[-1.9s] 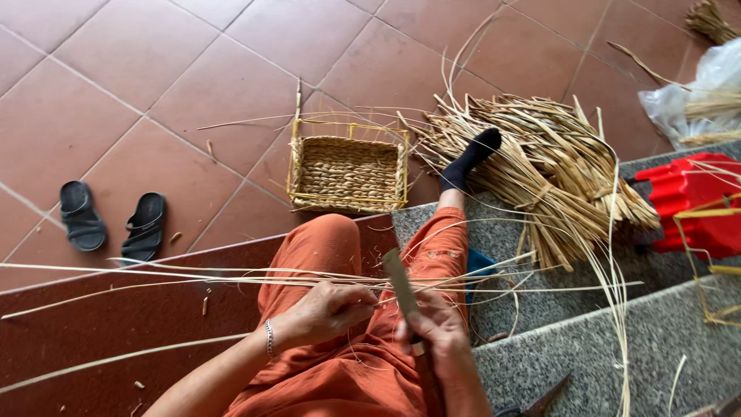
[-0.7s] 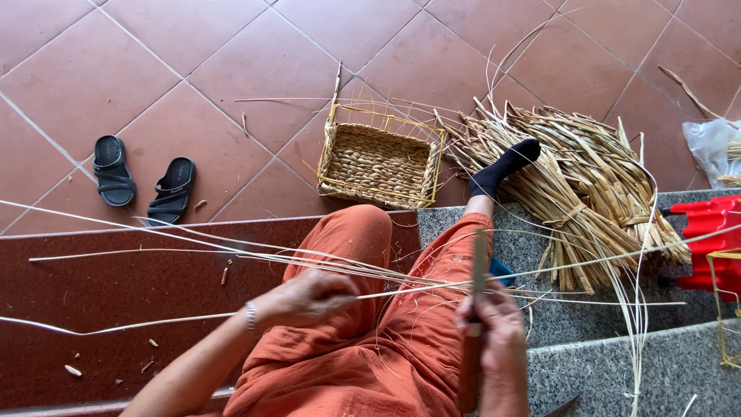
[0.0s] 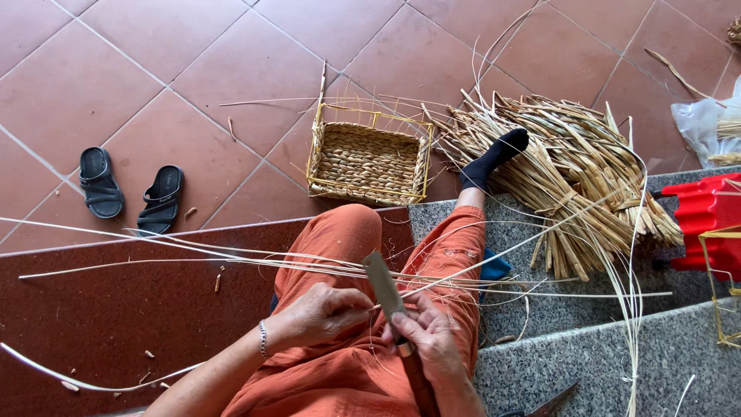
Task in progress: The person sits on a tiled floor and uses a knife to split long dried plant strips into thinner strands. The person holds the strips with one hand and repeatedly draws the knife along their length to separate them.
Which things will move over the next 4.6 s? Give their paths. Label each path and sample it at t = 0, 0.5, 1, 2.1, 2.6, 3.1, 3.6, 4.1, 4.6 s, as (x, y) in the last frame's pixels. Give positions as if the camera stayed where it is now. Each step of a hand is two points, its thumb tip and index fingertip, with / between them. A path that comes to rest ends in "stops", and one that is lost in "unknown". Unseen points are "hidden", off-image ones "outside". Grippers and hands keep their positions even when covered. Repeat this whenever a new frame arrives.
knife with wooden handle: (402, 336) (428, 329) (398, 341) (425, 329) (423, 336) (418, 327) (433, 323) (474, 317) (527, 316)
long thin dried plant strip: (376, 307) (367, 306) (371, 316) (381, 315) (377, 305) (394, 299) (382, 300) (332, 286) (321, 297)
left hand: (367, 317)/(371, 310) (336, 320)/(344, 319) (352, 330)/(358, 324) (344, 337)/(351, 335) (337, 326)/(346, 326) (387, 307)/(384, 295) (362, 268)/(366, 273) (218, 247)/(221, 247) outside
right hand: (396, 316)/(393, 305) (429, 307)/(423, 286) (396, 321)/(392, 311) (425, 308)/(425, 299) (424, 312)/(420, 291) (421, 309)/(417, 290) (436, 302)/(434, 287) (479, 299)/(478, 284) (535, 295)/(535, 286)

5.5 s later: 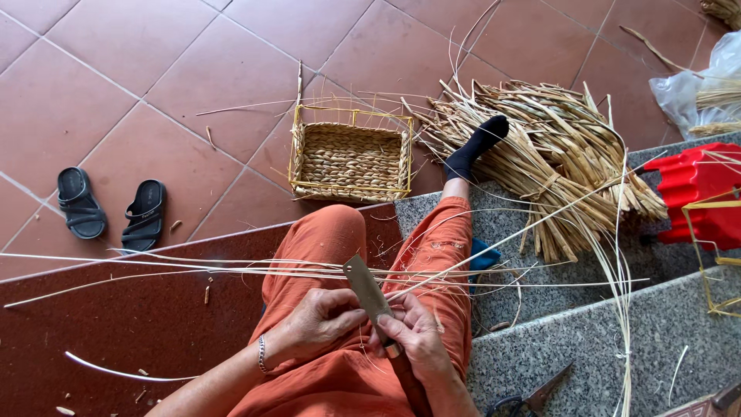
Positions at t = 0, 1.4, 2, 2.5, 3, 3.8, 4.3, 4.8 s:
knife with wooden handle: (387, 336) (434, 312) (386, 332) (413, 324) (419, 320) (385, 333) (411, 323) (409, 321)
long thin dried plant strip: (394, 298) (390, 302) (411, 287) (424, 287) (434, 285) (466, 256) (456, 274) (470, 259)
left hand: (364, 315)/(367, 314) (314, 333)/(317, 343) (364, 312)/(371, 313) (339, 324)/(343, 333) (322, 333)/(325, 344) (361, 321)/(364, 318) (343, 328)/(345, 335) (333, 328)/(335, 329)
right hand: (384, 316)/(381, 305) (436, 288)/(436, 283) (384, 313)/(383, 302) (412, 302)/(413, 294) (417, 299)/(418, 293) (380, 313)/(381, 306) (409, 303)/(409, 297) (409, 300)/(408, 291)

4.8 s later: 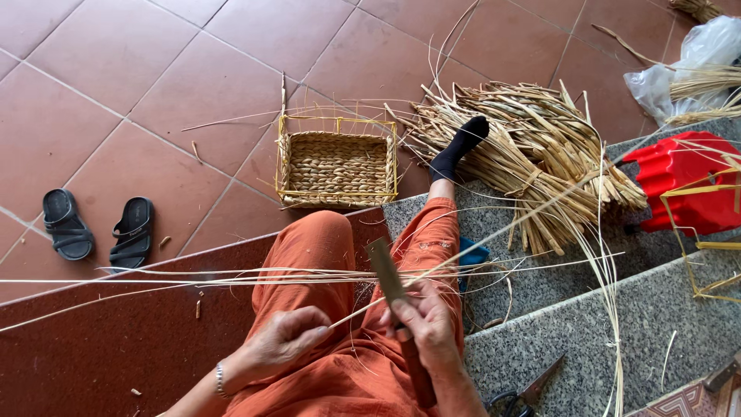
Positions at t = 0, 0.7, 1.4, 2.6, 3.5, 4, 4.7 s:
knife with wooden handle: (401, 322) (392, 330) (413, 317) (392, 335) (454, 321) (374, 352) (409, 331)
long thin dried plant strip: (457, 257) (451, 259) (444, 267) (449, 257) (452, 245) (450, 256) (442, 278)
left hand: (325, 334)/(328, 336) (331, 336)/(339, 340) (315, 346)/(321, 351) (349, 328)/(351, 325) (346, 327)/(349, 325) (352, 330)/(358, 319) (343, 342)/(344, 342)
right hand: (399, 302)/(399, 293) (390, 309)/(390, 302) (412, 294)/(411, 290) (390, 316)/(385, 302) (456, 293)/(452, 272) (367, 330)/(365, 317) (403, 311)/(401, 305)

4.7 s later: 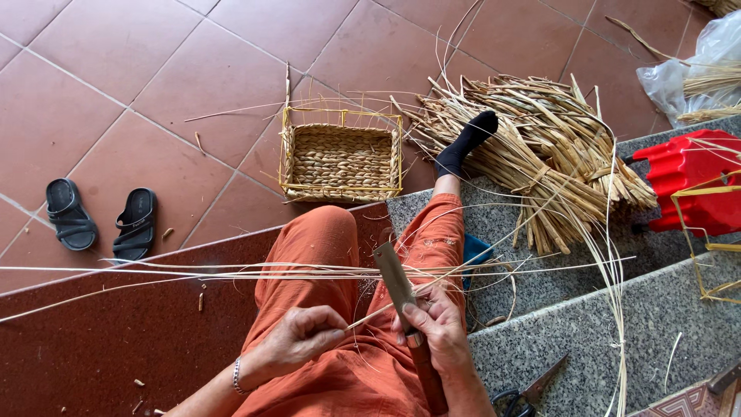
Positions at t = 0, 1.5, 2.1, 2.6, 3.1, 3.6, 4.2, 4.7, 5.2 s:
knife with wooden handle: (411, 328) (413, 320) (436, 312) (413, 323) (426, 317) (445, 309) (417, 318) (430, 315) (448, 309)
long thin dried plant strip: (446, 275) (441, 273) (401, 295) (386, 305) (372, 308) (363, 308) (366, 312) (346, 318) (340, 325)
left hand: (344, 337)/(346, 337) (327, 342)/(330, 346) (293, 341)/(294, 342) (353, 325)/(355, 325) (304, 342)/(308, 342) (283, 342)/(288, 344) (348, 325)/(352, 324) (317, 335)/(320, 336) (307, 340)/(314, 339)
right hand: (405, 307)/(404, 301) (413, 299)/(412, 293) (436, 288)/(437, 283) (412, 301)/(413, 296) (429, 294)/(432, 287) (446, 288)/(447, 281) (416, 298)/(417, 296) (432, 293)/(431, 285) (451, 288)/(452, 284)

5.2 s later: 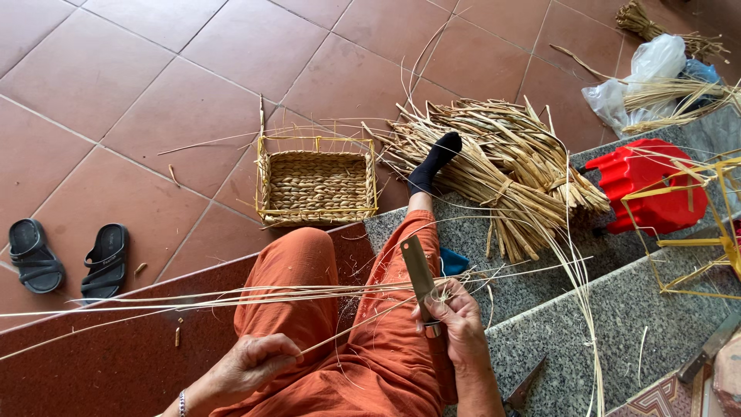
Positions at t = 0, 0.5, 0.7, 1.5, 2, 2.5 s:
knife with wooden handle: (428, 317) (493, 311) (437, 327) (417, 334) (481, 328) (414, 287)
long thin dried plant strip: (324, 342) (305, 323) (271, 340) (213, 325) (274, 186) (381, 185)
left hand: (292, 360)/(299, 359) (285, 338)/(287, 338) (297, 337)/(299, 333) (219, 327)/(228, 320) (254, 192)/(278, 172) (329, 266)/(336, 265)
right hand: (430, 297)/(431, 293) (504, 287)/(497, 272) (437, 304)/(431, 276) (418, 308)/(405, 281) (488, 294)/(469, 267) (413, 269)/(400, 242)

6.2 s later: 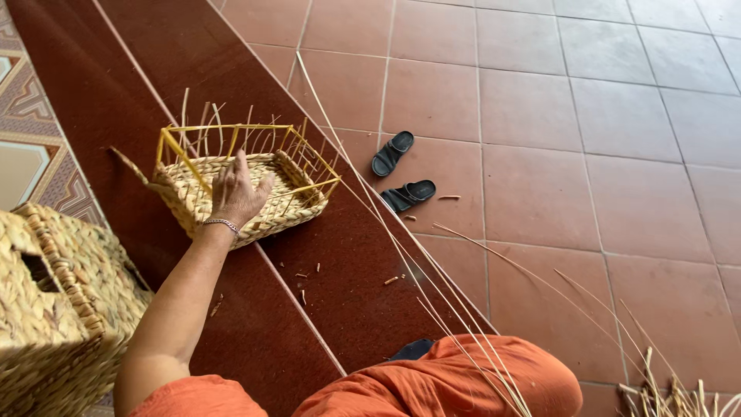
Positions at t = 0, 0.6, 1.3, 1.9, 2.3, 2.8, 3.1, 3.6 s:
partly woven basket with yellow frame: (247, 188) (361, 211) stops
left hand: (272, 176)/(249, 155) (511, 387)/(518, 373) (495, 388)/(498, 389) (487, 406)/(490, 409) (466, 386)/(469, 393) (434, 350)/(436, 359) (418, 323)/(420, 328) (514, 387)/(513, 378)
right hand: (528, 393)/(530, 385) outside outside outside outside outside outside (534, 411)/(538, 406)

